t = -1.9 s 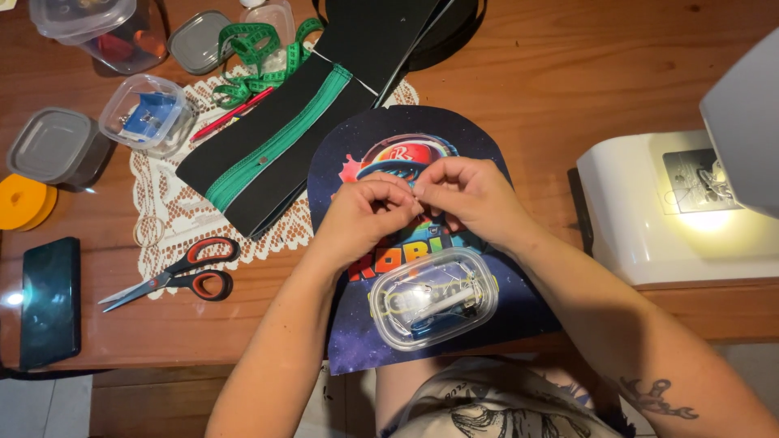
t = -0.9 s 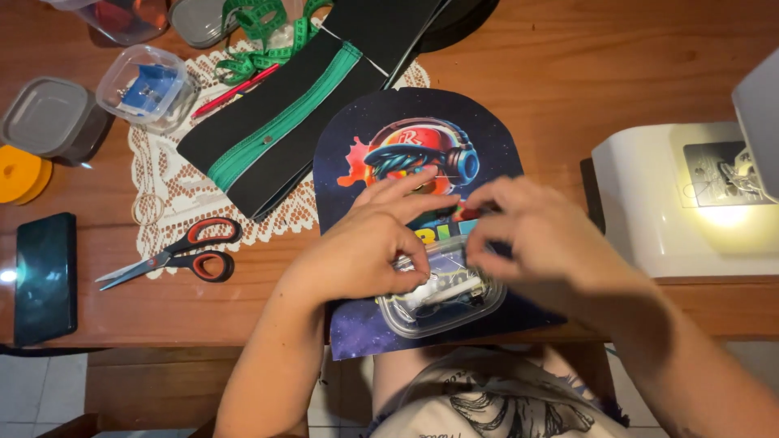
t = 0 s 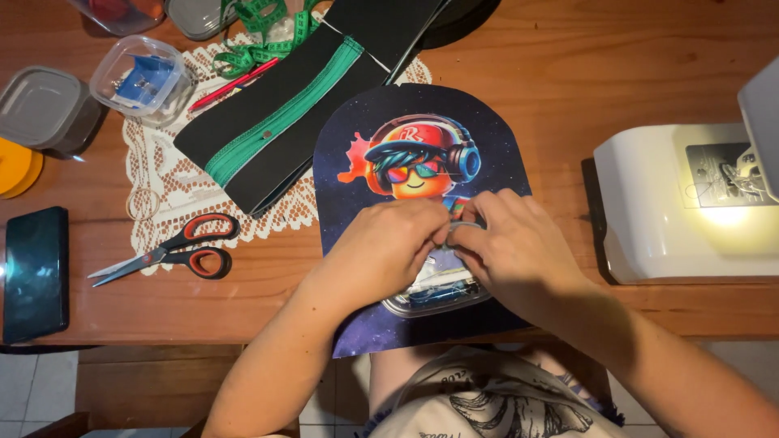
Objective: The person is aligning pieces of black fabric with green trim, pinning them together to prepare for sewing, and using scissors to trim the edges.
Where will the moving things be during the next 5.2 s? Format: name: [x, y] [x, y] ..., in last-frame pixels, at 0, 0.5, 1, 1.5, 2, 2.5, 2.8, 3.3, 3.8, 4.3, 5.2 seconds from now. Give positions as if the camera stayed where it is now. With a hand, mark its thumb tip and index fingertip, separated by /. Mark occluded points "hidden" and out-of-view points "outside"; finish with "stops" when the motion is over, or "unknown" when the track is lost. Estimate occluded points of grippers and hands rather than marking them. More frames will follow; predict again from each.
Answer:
left hand: [425, 240]/[432, 244] [420, 235]/[428, 228] [419, 228]/[425, 220] [422, 228]/[423, 223] [420, 228]/[421, 223] [385, 201]/[388, 190] [385, 203]/[386, 193] [384, 204]/[387, 193] [448, 249]/[458, 241] [450, 237]/[454, 237] [448, 239]/[443, 245]
right hand: [458, 248]/[458, 244] [449, 251]/[453, 248] [462, 249]/[467, 242] [461, 247]/[469, 255] [453, 250]/[464, 246] [437, 181]/[450, 181] [440, 176]/[449, 179] [444, 171]/[451, 172] [499, 228]/[497, 229] [489, 259]/[486, 236] [466, 250]/[472, 249]

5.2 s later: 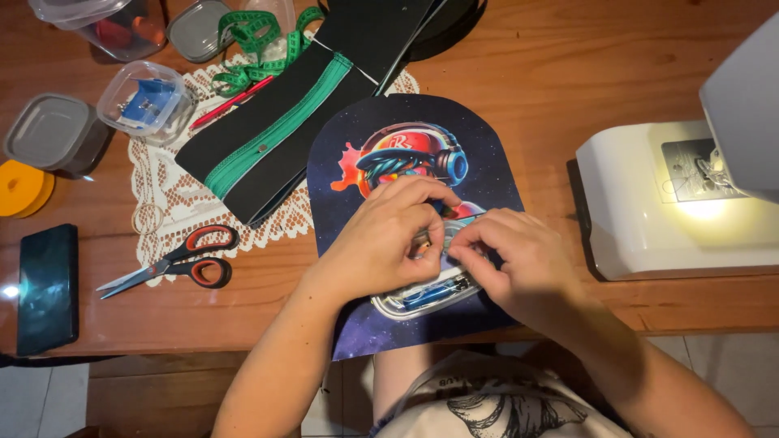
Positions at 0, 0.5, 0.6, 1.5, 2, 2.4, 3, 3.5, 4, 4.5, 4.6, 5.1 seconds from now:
clear plastic sewing container: [428, 274] [432, 272] [432, 272] [427, 267] [255, 222] [102, 181] [101, 188] stops
small bunch of sewing pins: [400, 173] [400, 173] [400, 173] [400, 173] [400, 173] [400, 173] [400, 173] [434, 149] [455, 128] [470, 118] [474, 96] [493, 72]
left hand: [435, 240]/[430, 245] [447, 231]/[443, 222] [448, 229]/[443, 222] [429, 314]/[401, 210] [272, 272]/[204, 208] [133, 201]/[57, 180] [390, 190]/[383, 153] [406, 179]/[411, 149] [428, 176]/[431, 163] [449, 125]/[443, 120] [457, 106]/[452, 102] [481, 72]/[475, 84]
right hand: [454, 251]/[460, 249] [474, 227]/[474, 232] [473, 226]/[474, 231] [475, 242]/[467, 236] [487, 231]/[479, 226] [481, 234]/[471, 229] [474, 227]/[469, 209] [469, 235]/[468, 216] [467, 234]/[469, 214] [468, 235]/[468, 213] [468, 235]/[469, 214] [474, 236]/[465, 214]

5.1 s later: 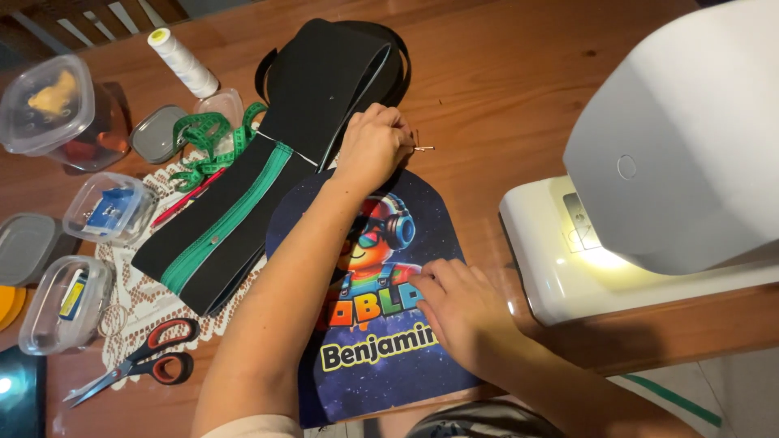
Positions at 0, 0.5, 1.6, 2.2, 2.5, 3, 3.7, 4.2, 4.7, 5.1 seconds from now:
black fabric strip with green zipper: [234, 211] [234, 211] [234, 211] [252, 196] [259, 181] [238, 205] [198, 220] [165, 369] outside outside
left hand: [413, 143]/[409, 154] [355, 187]/[351, 191] [373, 145]/[373, 141] [267, 146]/[250, 139] [286, 121]/[264, 117] [228, 204]/[187, 183] [141, 235]/[131, 227] unknown
right hand: [422, 302]/[410, 281] [421, 304]/[411, 279] [423, 304]/[417, 284] [420, 308]/[409, 280] [419, 306]/[409, 279] [423, 306]/[411, 278] [427, 304]/[415, 277] [424, 297]/[411, 271] [389, 348]/[377, 327] [363, 254]/[374, 225]

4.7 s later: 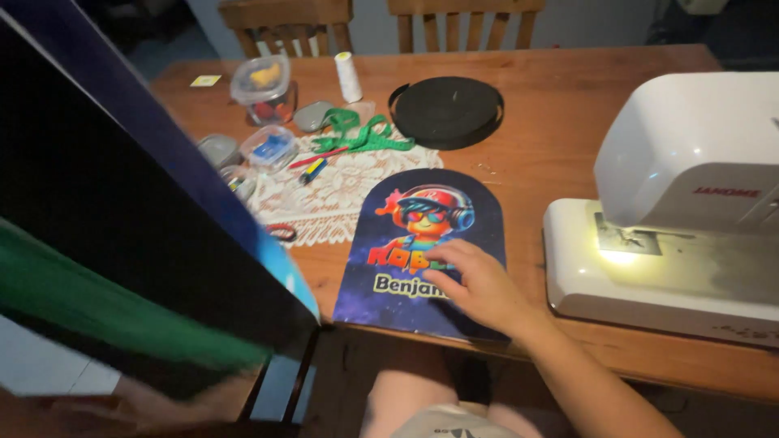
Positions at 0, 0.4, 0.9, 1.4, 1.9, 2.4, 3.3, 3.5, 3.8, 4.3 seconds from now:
Roblox printed fabric panel: [424, 246] [424, 254] [417, 250] [417, 250] [427, 247] [422, 246] [452, 321] [461, 319] [459, 328] [443, 340]
black fabric strip with green zipper: [238, 310] [175, 409] [309, 358] [389, 403] [369, 376] [372, 369] [429, 416] [434, 407] [429, 414] [437, 431]
right hand: [429, 274]/[424, 259] [428, 219]/[442, 205] [325, 338]/[317, 318] [404, 382]/[406, 366] [416, 381]/[402, 381] [426, 371]/[409, 376] [441, 380]/[447, 362] [451, 382]/[459, 378] [465, 401]/[480, 387] [437, 430]/[458, 417]

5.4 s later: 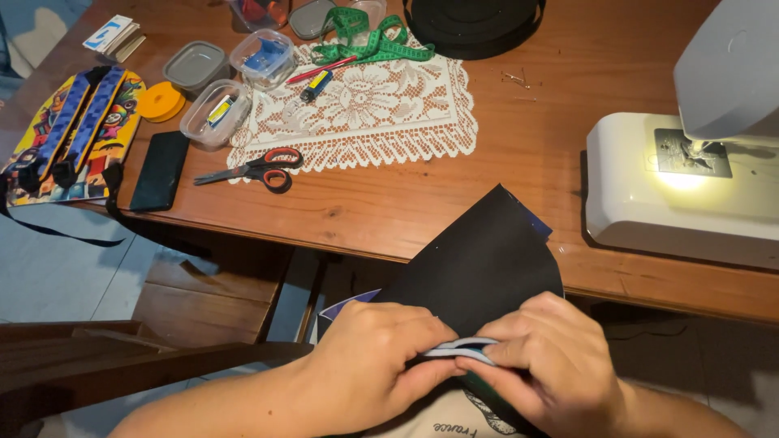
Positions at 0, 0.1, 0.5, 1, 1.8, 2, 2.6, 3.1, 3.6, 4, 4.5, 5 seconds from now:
Roblox printed fabric panel: [481, 270] [478, 268] [474, 249] [457, 243] [445, 229] [440, 225] [438, 222] [445, 224] [442, 223] [449, 226] stops
black fabric strip with green zipper: [469, 374] [468, 372] [454, 352] [437, 353] [468, 339] [455, 334] [445, 335] [448, 342] [436, 344] [441, 348] [448, 349] [448, 358]
single sewing pin: hidden hidden hidden hidden [528, 86] [527, 83] [503, 170] [467, 299] [469, 300] [472, 301] [475, 303] [478, 315]
left hand: [461, 362]/[450, 353] [463, 360]/[451, 351] [448, 333]/[437, 328] [436, 323]/[420, 324] [443, 312]/[425, 314] [442, 306]/[423, 308] [446, 302]/[434, 303] [459, 305]/[440, 308] [458, 296]/[434, 301] [455, 311]/[438, 299] [462, 316]/[447, 311] [451, 316]/[460, 311]
right hand: [462, 362]/[490, 361] [461, 359]/[494, 354] [485, 333]/[527, 319] [472, 316]/[466, 298] [529, 103]/[536, 88] [537, 96]/[545, 106] [486, 300]/[466, 285] [514, 308]/[483, 288] [468, 302]/[485, 334] [481, 297]/[482, 298] [492, 308]/[493, 304] [489, 309]/[496, 313]

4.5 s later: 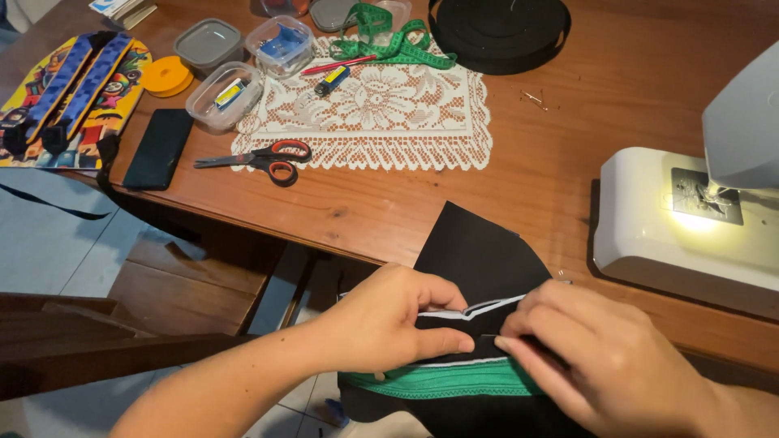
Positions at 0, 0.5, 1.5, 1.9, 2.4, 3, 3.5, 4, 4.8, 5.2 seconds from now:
Roblox printed fabric panel: [475, 258] [474, 260] [486, 273] [490, 285] [487, 298] [490, 292] [500, 290] [492, 289] [484, 293] [485, 286]
black fabric strip with green zipper: [456, 381] [457, 391] [480, 405] [467, 426] outside outside outside [451, 430] [444, 432] [429, 429]
left hand: [472, 346]/[456, 338] [463, 347]/[471, 341] [464, 361]/[460, 335] [448, 375]/[429, 374] [439, 407]/[423, 402] [439, 390]/[417, 393] [461, 383]/[453, 378] [432, 376]/[425, 368] [420, 389]/[398, 395] [431, 380]/[428, 363]
right hand: [508, 344]/[508, 339] [506, 346]/[511, 349] [483, 368]/[485, 352] [478, 391]/[486, 367] [474, 418]/[475, 374] [473, 412]/[481, 375] [473, 392]/[478, 373] [481, 381]/[487, 369] [468, 385]/[473, 370] [471, 380]/[481, 361]

